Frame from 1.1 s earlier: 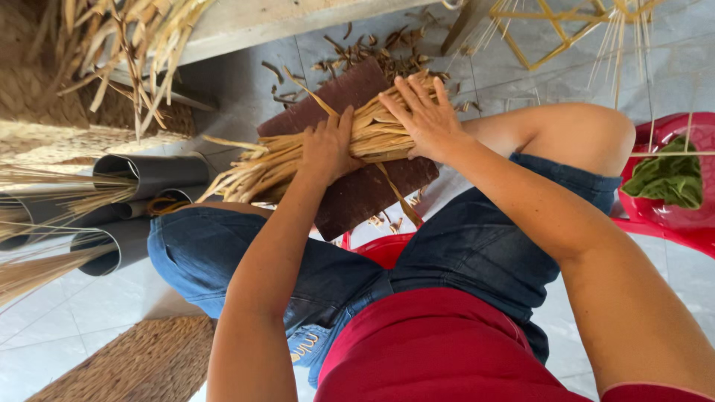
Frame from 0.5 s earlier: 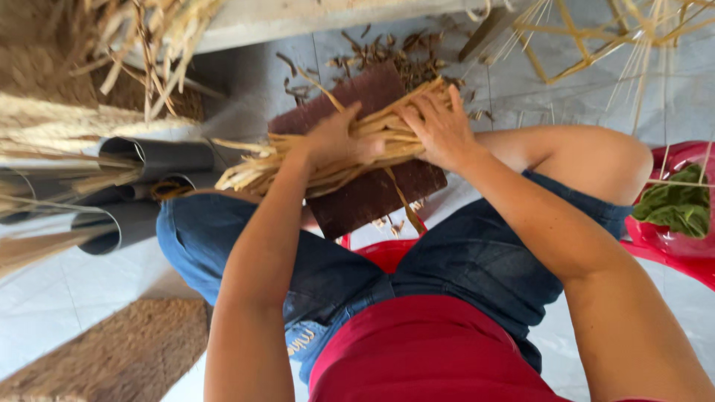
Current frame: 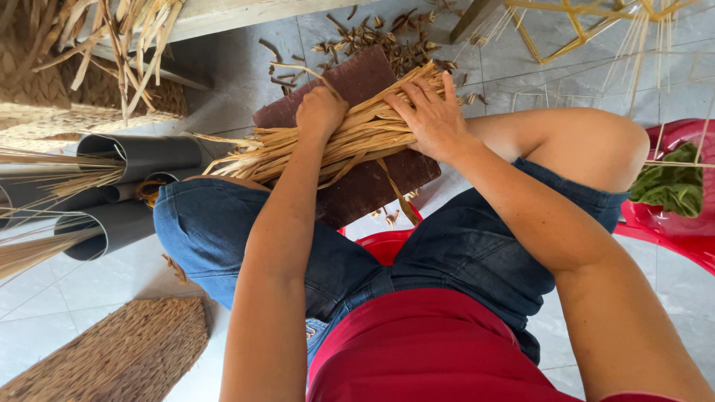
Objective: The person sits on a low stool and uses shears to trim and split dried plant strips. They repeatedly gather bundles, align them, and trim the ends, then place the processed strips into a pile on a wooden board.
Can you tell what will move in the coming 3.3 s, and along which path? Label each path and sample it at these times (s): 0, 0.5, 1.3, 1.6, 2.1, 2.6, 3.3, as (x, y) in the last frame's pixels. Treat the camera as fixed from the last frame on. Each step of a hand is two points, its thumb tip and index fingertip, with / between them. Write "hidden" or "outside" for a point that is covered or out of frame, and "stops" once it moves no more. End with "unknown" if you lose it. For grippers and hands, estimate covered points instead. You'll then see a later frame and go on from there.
bundle of trimmed dried strips: (341, 136) (345, 137) (343, 133) (341, 132) (339, 123) stops
single dried tying strip: (357, 125) (366, 131) (370, 126) (373, 117) (369, 100) (363, 124) (361, 130)
left hand: (346, 102)/(332, 101) (354, 91)/(350, 89) (366, 82)/(359, 84) (370, 86)/(364, 86) (361, 78)/(356, 76) (381, 113)/(330, 53) (375, 152)/(359, 71)
right hand: (407, 150)/(387, 94) (393, 161)/(390, 116) (383, 166)/(376, 165) (377, 147)/(370, 143) (374, 115)/(371, 120) (384, 191)/(379, 185) (396, 200)/(379, 185)

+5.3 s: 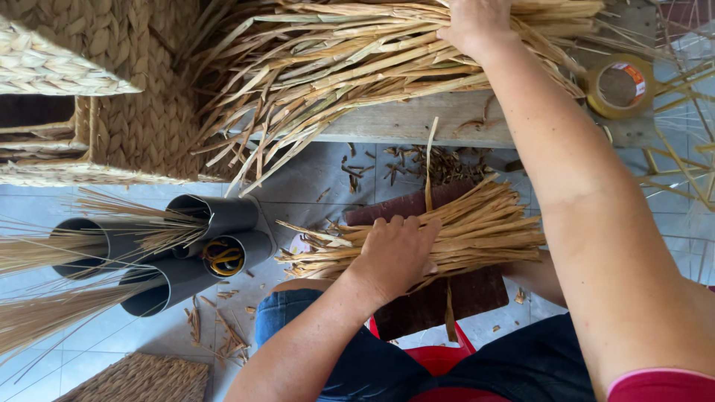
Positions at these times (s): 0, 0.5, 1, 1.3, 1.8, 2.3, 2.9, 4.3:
handful of long untrimmed dried strips: hidden hidden (437, 7) (412, 19) (407, 105) (412, 190) (466, 246) (412, 240)
left hand: (433, 268)/(429, 227) (433, 237)/(432, 196) (429, 145)/(421, 116) (441, 144)/(423, 110) (497, 203)/(463, 127) (466, 237)/(447, 153) (509, 277)/(497, 199) (463, 251)/(411, 185)

